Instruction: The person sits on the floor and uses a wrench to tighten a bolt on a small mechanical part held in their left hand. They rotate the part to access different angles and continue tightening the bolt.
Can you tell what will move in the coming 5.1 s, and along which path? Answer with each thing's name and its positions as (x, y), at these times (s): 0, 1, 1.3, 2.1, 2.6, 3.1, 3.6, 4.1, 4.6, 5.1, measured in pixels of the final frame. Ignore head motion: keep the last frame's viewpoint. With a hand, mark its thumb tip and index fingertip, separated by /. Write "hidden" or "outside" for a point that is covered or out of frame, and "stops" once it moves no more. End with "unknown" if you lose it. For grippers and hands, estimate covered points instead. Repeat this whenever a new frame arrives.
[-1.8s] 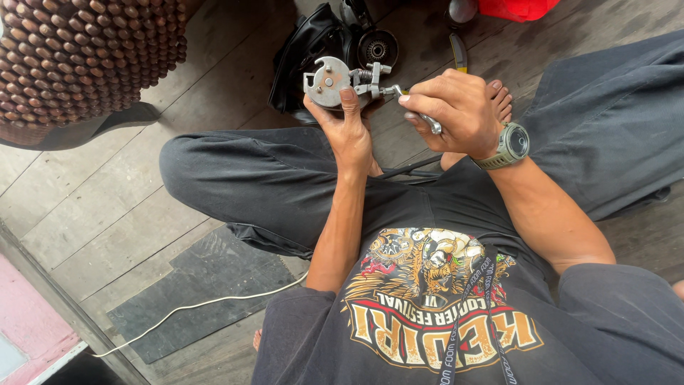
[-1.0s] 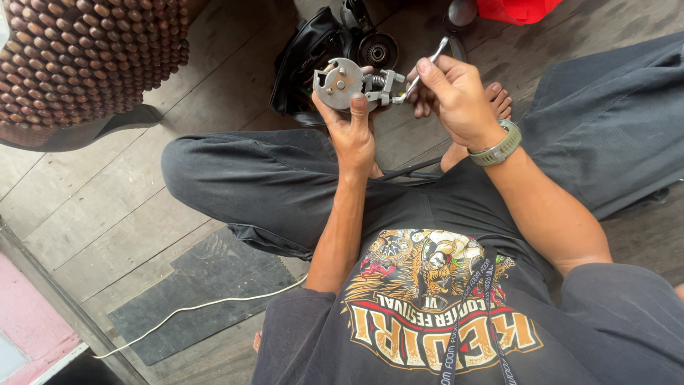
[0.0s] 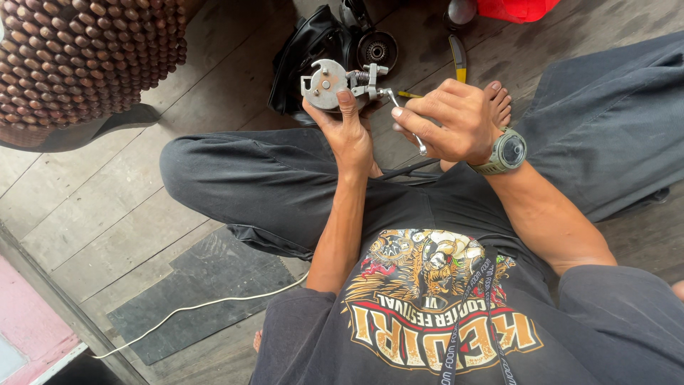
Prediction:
round silver mechanical part with spring bracket: (336, 84) (353, 83) (348, 84) (350, 82) (351, 84) (347, 84) (346, 83) (353, 84) (340, 86) (339, 85)
small silver wrench: (407, 120) (433, 63) (446, 91) (433, 94) (468, 57) (422, 116) (428, 108) (443, 56) (425, 108) (408, 118)
left hand: (337, 91)/(316, 82) (359, 95)/(339, 69) (354, 92)/(337, 77) (357, 90)/(337, 73) (360, 90)/(339, 74) (354, 91)/(332, 80) (354, 91)/(333, 78) (359, 90)/(339, 74) (347, 91)/(322, 82) (345, 90)/(322, 81)
right hand: (401, 122)/(391, 117) (430, 52)/(416, 76) (432, 90)/(427, 81) (417, 97)/(413, 88) (458, 54)/(450, 60) (407, 117)/(411, 107) (406, 109)/(410, 97) (437, 48)/(424, 65) (412, 110)/(413, 102) (396, 116)/(401, 113)

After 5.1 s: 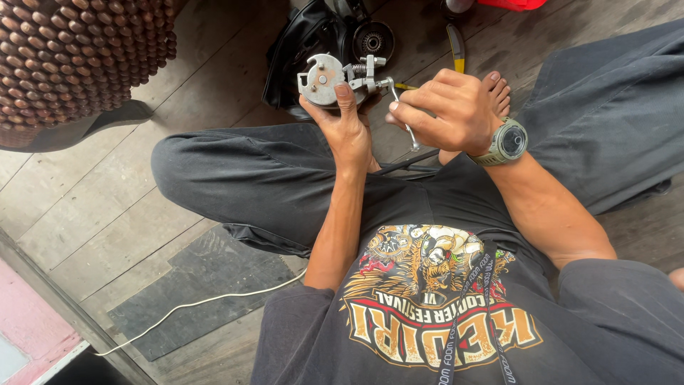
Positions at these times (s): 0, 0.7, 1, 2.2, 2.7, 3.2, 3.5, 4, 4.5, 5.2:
small silver wrench: (403, 113) (437, 53) (446, 81) (428, 67) (449, 65) (411, 108) (403, 113) (419, 91) (444, 53) (403, 113)
left hand: (338, 85)/(315, 75) (351, 84)/(330, 69) (343, 85)/(325, 73) (346, 87)/(326, 70) (341, 84)/(323, 72) (339, 84)/(322, 75) (337, 83)/(321, 75) (343, 83)/(325, 73) (346, 81)/(322, 67) (334, 81)/(317, 72)
right hand: (390, 111)/(396, 108) (437, 41)/(420, 58) (437, 79)/(427, 72) (415, 66)/(412, 67) (443, 62)/(431, 61) (405, 112)/(400, 98) (395, 120)/(394, 105) (407, 93)/(400, 84) (447, 42)/(425, 57) (392, 119)/(389, 104)

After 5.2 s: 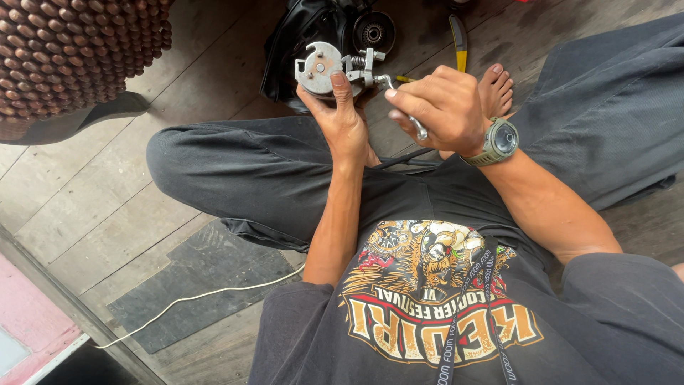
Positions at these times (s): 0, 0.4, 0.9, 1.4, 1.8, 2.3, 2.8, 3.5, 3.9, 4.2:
small silver wrench: (404, 107) (389, 111) (424, 58) (423, 94) (394, 109) (400, 109) (412, 100) (428, 53) (415, 104) (400, 108)
right hand: (393, 113)/(390, 97) (378, 118)/(378, 104) (417, 50)/(401, 65) (408, 98)/(402, 83) (378, 115)/(382, 101) (378, 117)/(381, 88) (397, 94)/(396, 90) (429, 38)/(417, 60) (402, 110)/(399, 96) (387, 112)/(386, 105)

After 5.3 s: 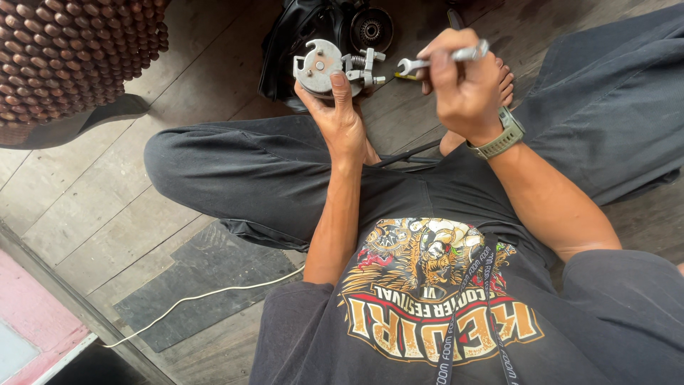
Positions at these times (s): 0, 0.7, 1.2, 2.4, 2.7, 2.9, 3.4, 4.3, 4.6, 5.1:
small silver wrench: (442, 59) (391, 109) (403, 96) (398, 99) (397, 100) (399, 101) (389, 106) (429, 52) stops
right hand: (437, 51)/(427, 55) (377, 116)/(380, 108) (383, 101)/(381, 92) (386, 105)/(383, 93) (385, 104)/(383, 91) (389, 106)/(383, 92) (375, 114)/(376, 101) (426, 32)/(409, 62) (423, 52)/(419, 78) (419, 56)/(396, 56)

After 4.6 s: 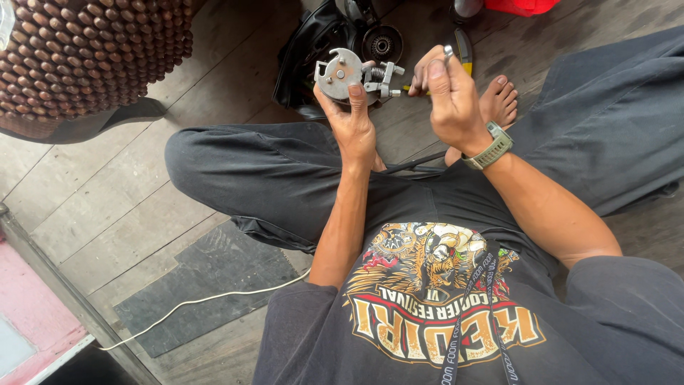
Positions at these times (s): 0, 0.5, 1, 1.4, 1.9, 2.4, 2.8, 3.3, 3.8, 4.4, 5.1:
round silver mechanical part with spring bracket: (348, 76) (349, 75) (341, 77) (337, 79) (339, 78) (347, 72) (359, 75) (362, 77) (356, 72) (356, 73) (373, 77)
small silver wrench: (439, 61) (438, 64) (445, 83) (412, 103) (409, 105) (432, 66) (426, 63) (416, 51) (416, 38) (416, 46) (441, 56)
left hand: (355, 83)/(338, 66) (356, 82)/(338, 65) (347, 80)/(327, 71) (343, 81)/(326, 78) (344, 82)/(321, 77) (356, 80)/(328, 69) (366, 81)/(337, 56) (372, 90)/(336, 56) (372, 80)/(338, 53) (375, 81)/(341, 59) outside
right hand: (433, 62)/(428, 87) (429, 66)/(407, 66) (437, 78)/(422, 71) (401, 110)/(394, 98) (392, 110)/(391, 95) (422, 64)/(421, 61) (425, 56)/(416, 65) (413, 51)/(409, 61) (386, 59)/(406, 52) (378, 68)/(404, 63) (404, 75)/(429, 71)

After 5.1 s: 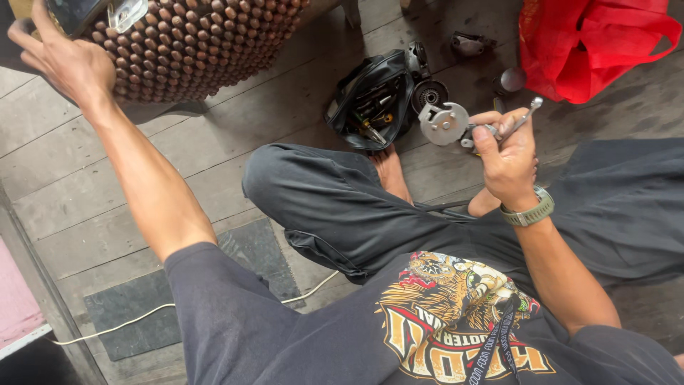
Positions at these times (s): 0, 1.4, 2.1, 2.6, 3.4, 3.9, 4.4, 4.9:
small silver wrench: (516, 122) (580, 167) (507, 174) (549, 150) (503, 177) (522, 170) (528, 169) (528, 172)
left hand: (68, 67)/(43, 5) (459, 128)/(435, 112) (444, 130)/(419, 124) (467, 134)/(441, 119) (457, 133)/(425, 127) (470, 135)/(427, 123) (468, 142)/(425, 122) (459, 142)/(427, 119)
right hand: (480, 129)/(502, 131) (576, 160)/(559, 152) (493, 163)/(495, 162) (556, 141)/(538, 149) (486, 182)/(488, 174) (513, 171)/(499, 159) (530, 173)/(504, 161) (529, 175)/(503, 163)

